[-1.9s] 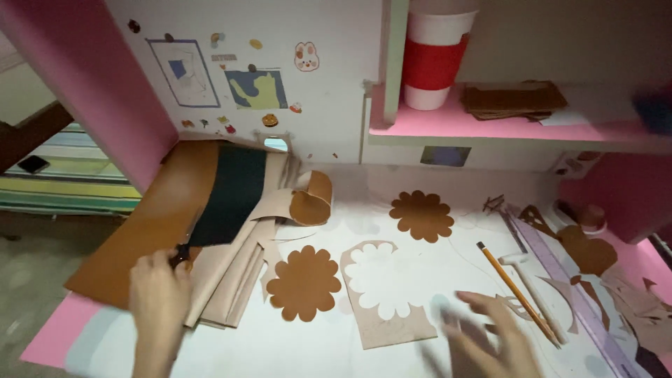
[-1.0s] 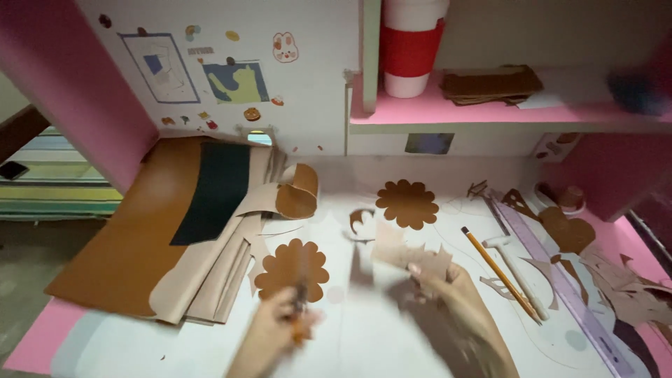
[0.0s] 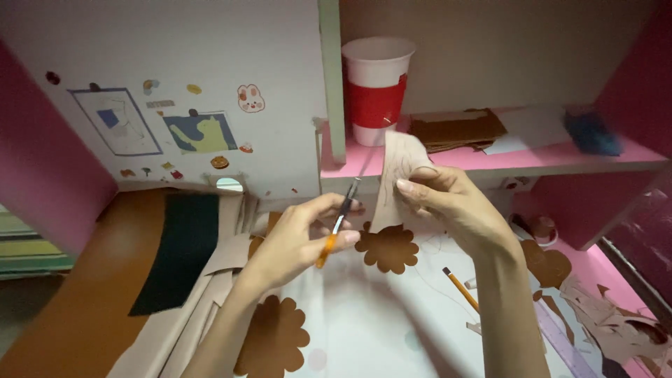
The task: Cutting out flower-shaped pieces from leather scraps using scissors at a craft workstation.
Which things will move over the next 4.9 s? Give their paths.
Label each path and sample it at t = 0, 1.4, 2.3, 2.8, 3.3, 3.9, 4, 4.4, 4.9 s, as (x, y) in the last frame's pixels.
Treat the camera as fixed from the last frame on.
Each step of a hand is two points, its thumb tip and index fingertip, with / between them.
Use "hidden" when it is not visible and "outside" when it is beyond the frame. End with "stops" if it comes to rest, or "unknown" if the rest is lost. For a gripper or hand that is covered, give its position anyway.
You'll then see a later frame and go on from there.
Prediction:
orange-handled scissors: (344, 208) (353, 206) (359, 203) (357, 203) (358, 201) (358, 197) stops
beige-backed leather scrap with traced outline: (400, 173) (430, 143) (427, 142) (420, 143) (422, 142) (423, 143) stops
left hand: (356, 240)/(356, 213) (326, 237)/(325, 207) (338, 242)/(333, 199) (333, 236)/(335, 199) (334, 234)/(337, 210) (337, 233)/(338, 212) (337, 233)/(339, 209) (335, 232)/(338, 211) (350, 237)/(345, 206)
right hand: (399, 188)/(400, 194) (405, 182)/(430, 152) (406, 184)/(426, 139) (392, 186)/(417, 142) (390, 183)/(414, 137) (400, 168)/(401, 163) (402, 167)/(402, 164) (400, 165)/(398, 165) (398, 168)/(400, 176)

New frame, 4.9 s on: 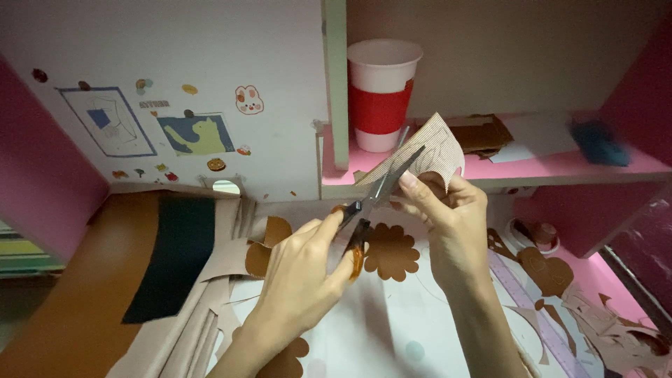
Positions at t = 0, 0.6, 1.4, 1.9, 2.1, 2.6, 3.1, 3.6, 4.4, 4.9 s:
beige-backed leather scrap with traced outline: (428, 155) (420, 160) (426, 161) (430, 162) (429, 162) (429, 170) (425, 173) (429, 177) (418, 182) (417, 180)
left hand: (351, 250)/(346, 215) (352, 244)/(348, 213) (342, 247)/(346, 215) (337, 246)/(342, 234) (336, 245)/(337, 238) (353, 252)/(342, 211) (346, 249)/(342, 212) (339, 247)/(338, 218) (348, 254)/(341, 212) (343, 248)/(342, 216)
right hand: (404, 177)/(406, 186) (386, 183)/(381, 184) (396, 175)/(391, 180) (400, 178)/(403, 184) (401, 177)/(402, 184) (398, 183)/(398, 192) (396, 186)/(399, 203) (403, 193)/(409, 206) (403, 192)/(459, 216) (398, 190)/(461, 216)

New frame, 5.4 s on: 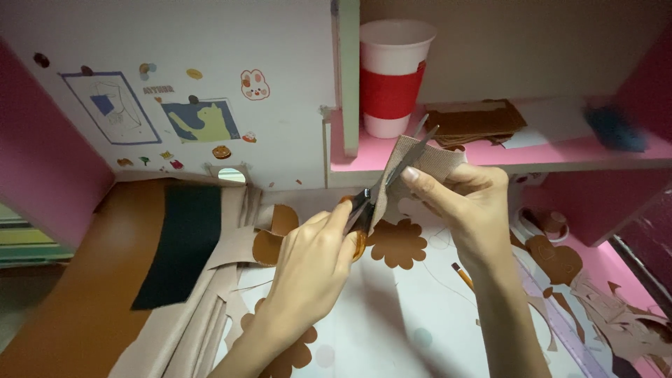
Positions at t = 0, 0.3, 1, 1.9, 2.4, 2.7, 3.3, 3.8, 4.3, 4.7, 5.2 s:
beige-backed leather scrap with traced outline: (424, 163) (424, 162) (416, 172) (415, 172) (427, 166) (429, 169) (423, 175) (424, 176) (424, 177) (424, 178) (427, 182)
left hand: (348, 234)/(350, 206) (348, 234)/(351, 222) (368, 246)/(352, 243) (359, 241)/(353, 246) (374, 237)/(363, 242) (347, 242)/(343, 229) (335, 246)/(334, 231) (337, 248)/(335, 239) (339, 247)/(337, 239) (334, 245)/(328, 245) (352, 245)/(341, 258)
right hand: (407, 173)/(437, 203) (406, 173)/(435, 205) (398, 182)/(416, 204) (395, 180)/(414, 207) (407, 170)/(457, 184) (407, 177)/(422, 183) (408, 179)/(404, 194) (410, 185)/(401, 190) (407, 187)/(398, 192) (407, 187)/(401, 195) (482, 141)/(432, 164)

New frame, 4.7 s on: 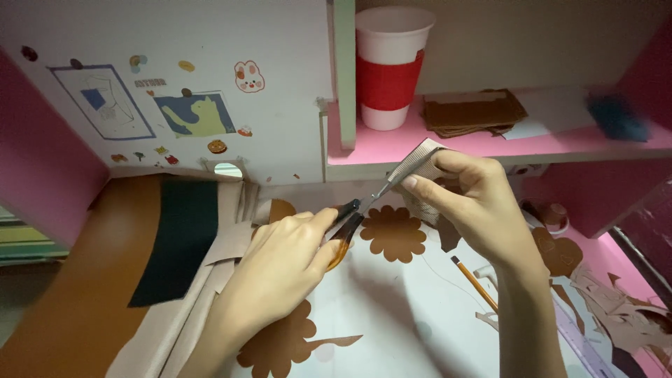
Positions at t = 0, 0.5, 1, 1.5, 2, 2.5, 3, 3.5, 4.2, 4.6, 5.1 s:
orange-handled scissors: (368, 203) (365, 201) (379, 195) (379, 191) (381, 197) (384, 198) (383, 198) (382, 198) (379, 196) (373, 187) (372, 184)
beige-backed leather scrap with traced outline: (423, 171) (427, 175) (441, 139) (441, 133) (451, 137) (454, 138) (456, 141) (450, 141) (441, 141) (442, 144) (431, 141)
left hand: (332, 240)/(326, 240) (350, 241)/(339, 254) (394, 241)/(397, 241) (361, 243)/(347, 195) (355, 244)/(344, 190) (356, 245)/(349, 193) (356, 246)/(351, 196) (344, 240)/(346, 219) (352, 243)/(347, 201) (357, 240)/(344, 192) (349, 234)/(347, 201)
right hand: (406, 180)/(400, 189) (483, 132)/(431, 157) (404, 159)/(400, 165) (425, 163)/(417, 164) (430, 179)/(422, 175) (433, 184)/(422, 174) (429, 186)/(423, 180) (429, 185)/(423, 178) (430, 174)/(426, 173) (405, 169)/(404, 165) (404, 165)/(415, 178)

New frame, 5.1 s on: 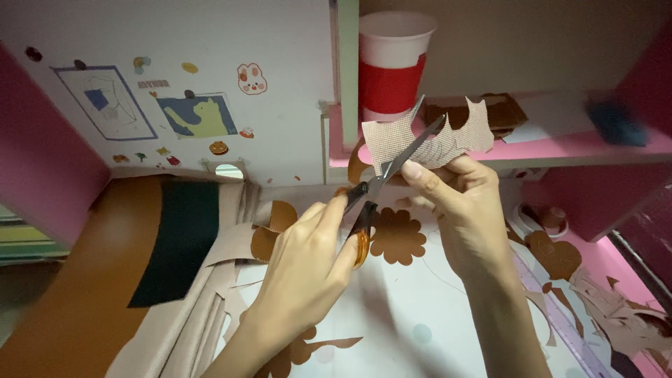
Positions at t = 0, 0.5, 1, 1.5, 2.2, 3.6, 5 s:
orange-handled scissors: (375, 186) (376, 188) (375, 190) (375, 192) (374, 194) (379, 196) (292, 171)
beige-backed leather scrap with traced outline: (434, 143) (439, 142) (441, 140) (446, 138) (459, 134) (446, 138) (417, 163)
left hand: (352, 235)/(350, 202) (345, 235)/(349, 202) (344, 235)/(350, 212) (343, 234)/(346, 222) (343, 232)/(342, 216) (353, 237)/(351, 200) (354, 220)/(339, 204)
right hand: (407, 167)/(418, 179) (411, 167)/(410, 162) (414, 166)/(414, 174) (420, 168)/(425, 178) (428, 168)/(431, 176) (413, 179)/(407, 180) (383, 223)/(406, 217)

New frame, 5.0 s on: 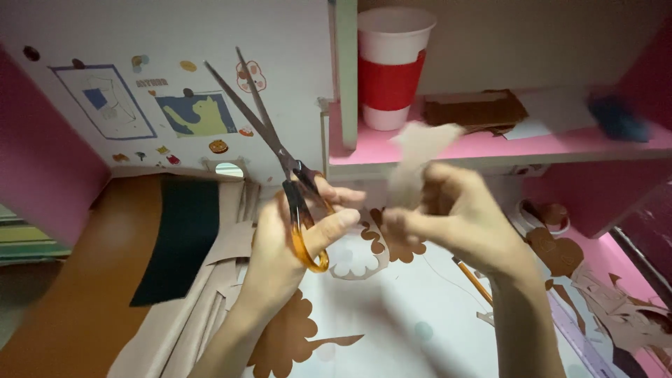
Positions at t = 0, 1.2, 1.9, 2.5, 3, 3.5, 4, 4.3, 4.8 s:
orange-handled scissors: (291, 168) (344, 195) (375, 195) (374, 193) (373, 194) (375, 198) stops
beige-backed leather scrap with traced outline: (417, 160) (422, 130) (386, 153) (387, 151) (386, 152) (391, 165) (384, 168) stops
left hand: (353, 217)/(338, 201) (337, 241)/(323, 241) (358, 242)/(356, 201) (349, 236)/(350, 201) (347, 234)/(347, 200) (343, 236)/(350, 206) (358, 242)/(355, 200) (356, 242)/(355, 212) (357, 241)/(355, 207)
right hand: (382, 220)/(406, 214) (426, 159)/(431, 160) (406, 170)/(416, 185) (405, 169)/(419, 183) (406, 170)/(415, 181) (411, 176)/(423, 186) (404, 180)/(397, 173) stops

